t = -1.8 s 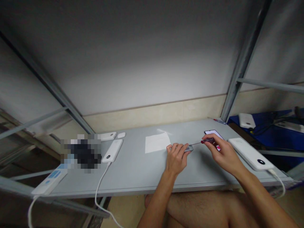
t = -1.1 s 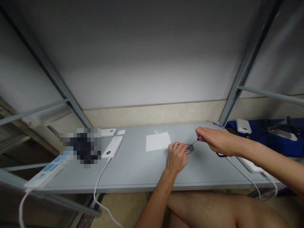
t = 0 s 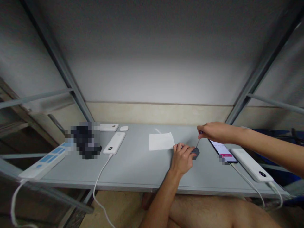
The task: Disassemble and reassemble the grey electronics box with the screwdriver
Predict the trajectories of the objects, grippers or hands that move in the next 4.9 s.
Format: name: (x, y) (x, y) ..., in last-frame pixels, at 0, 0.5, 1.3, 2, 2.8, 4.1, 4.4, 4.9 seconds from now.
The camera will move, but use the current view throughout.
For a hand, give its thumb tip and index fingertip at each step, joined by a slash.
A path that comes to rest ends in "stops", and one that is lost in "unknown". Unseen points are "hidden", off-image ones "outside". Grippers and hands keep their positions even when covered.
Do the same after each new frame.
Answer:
screwdriver with red and purple handle: (200, 136) (202, 137) (199, 137) (209, 146) (221, 156) (220, 162) (225, 160) (222, 155)
left hand: (195, 154)/(196, 149) (195, 153)/(196, 148) (195, 154)/(196, 148) (179, 144)/(181, 140) (187, 152)/(185, 145) (191, 164)/(192, 151) (191, 159)/(190, 150) (189, 150)/(187, 152)

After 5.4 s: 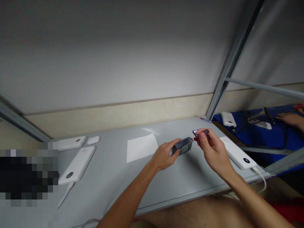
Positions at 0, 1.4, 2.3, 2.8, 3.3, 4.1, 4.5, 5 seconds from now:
grey electronics box: (182, 146) (182, 151) stops
screwdriver with red and purple handle: (196, 138) (177, 135) (177, 139) (178, 138) (180, 139) (175, 141) stops
left hand: (179, 151)/(182, 141) (181, 154)/(183, 147) (181, 154)/(184, 150) (181, 154)/(183, 150) (181, 155)/(183, 147) stops
right hand: (199, 134)/(195, 136) (173, 132)/(182, 136) (187, 138)/(178, 144) (187, 137)/(179, 142) (184, 138)/(179, 141) (181, 142)/(179, 149) (173, 140)/(175, 140) (176, 141)/(168, 140)

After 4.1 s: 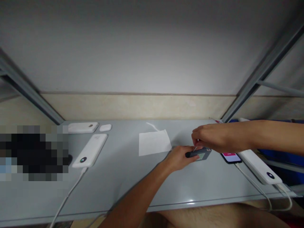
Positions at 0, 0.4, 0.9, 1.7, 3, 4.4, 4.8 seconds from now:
screwdriver with red and purple handle: (198, 142) (199, 142) (198, 142) (210, 137) (235, 139) (231, 145) (227, 143)
left hand: (199, 158)/(201, 150) (199, 158)/(202, 150) (200, 158)/(202, 149) (193, 154)/(196, 149) (174, 136)/(178, 137) (199, 163)/(201, 151) (208, 164)/(208, 147)
right hand: (206, 144)/(202, 151) (196, 140)/(196, 140) (199, 142)/(189, 139) (212, 135)/(208, 134) (245, 136)/(255, 131) (237, 135)/(235, 130) (233, 138)/(230, 130)

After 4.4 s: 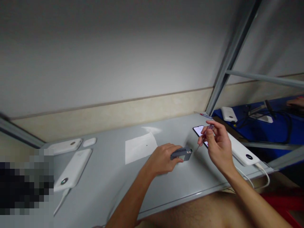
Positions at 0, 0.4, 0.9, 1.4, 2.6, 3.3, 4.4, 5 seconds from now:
screwdriver with red and purple handle: (203, 138) (199, 137) (199, 136) (197, 137) (196, 138) (196, 137) (197, 137) (210, 134)
left hand: (183, 161)/(184, 148) (189, 159)/(188, 143) (174, 156)/(181, 142) (174, 156)/(181, 148) (187, 155)/(187, 152) (187, 154)/(187, 152) (187, 152)/(188, 151) (144, 142)/(146, 143)
right hand: (207, 128)/(206, 123) (203, 131)/(201, 124) (203, 129)/(202, 122) (201, 130)/(199, 123) (199, 132)/(196, 126) (200, 132)/(197, 126) (203, 130)/(202, 125) (220, 125)/(218, 122)

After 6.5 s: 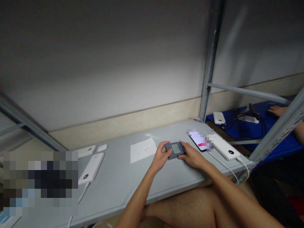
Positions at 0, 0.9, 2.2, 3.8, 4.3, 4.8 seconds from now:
screwdriver with red and purple handle: hidden (176, 139) (174, 139) (167, 137) (171, 140) (171, 138)
left hand: (173, 151)/(171, 144) (178, 155)/(176, 153) (178, 156)/(176, 153) (179, 156)/(172, 151) (177, 156)/(172, 152) (176, 156)/(172, 152)

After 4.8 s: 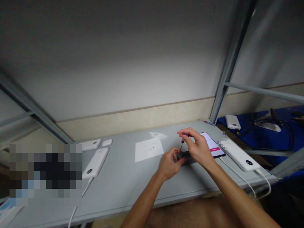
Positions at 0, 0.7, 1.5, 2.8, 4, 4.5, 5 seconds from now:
screwdriver with red and purple handle: (183, 141) (200, 136) (214, 138) (202, 137) (199, 136) (193, 135) (195, 137)
left hand: (185, 159)/(181, 155) (184, 158)/(181, 154) (165, 145)/(167, 147) (193, 156)/(194, 151) stops
right hand: (182, 134)/(178, 134) (206, 128)/(202, 127) (220, 131)/(216, 130) (207, 131)/(203, 130) (200, 130)/(196, 131) (190, 130)/(188, 129) (195, 136)/(188, 136)

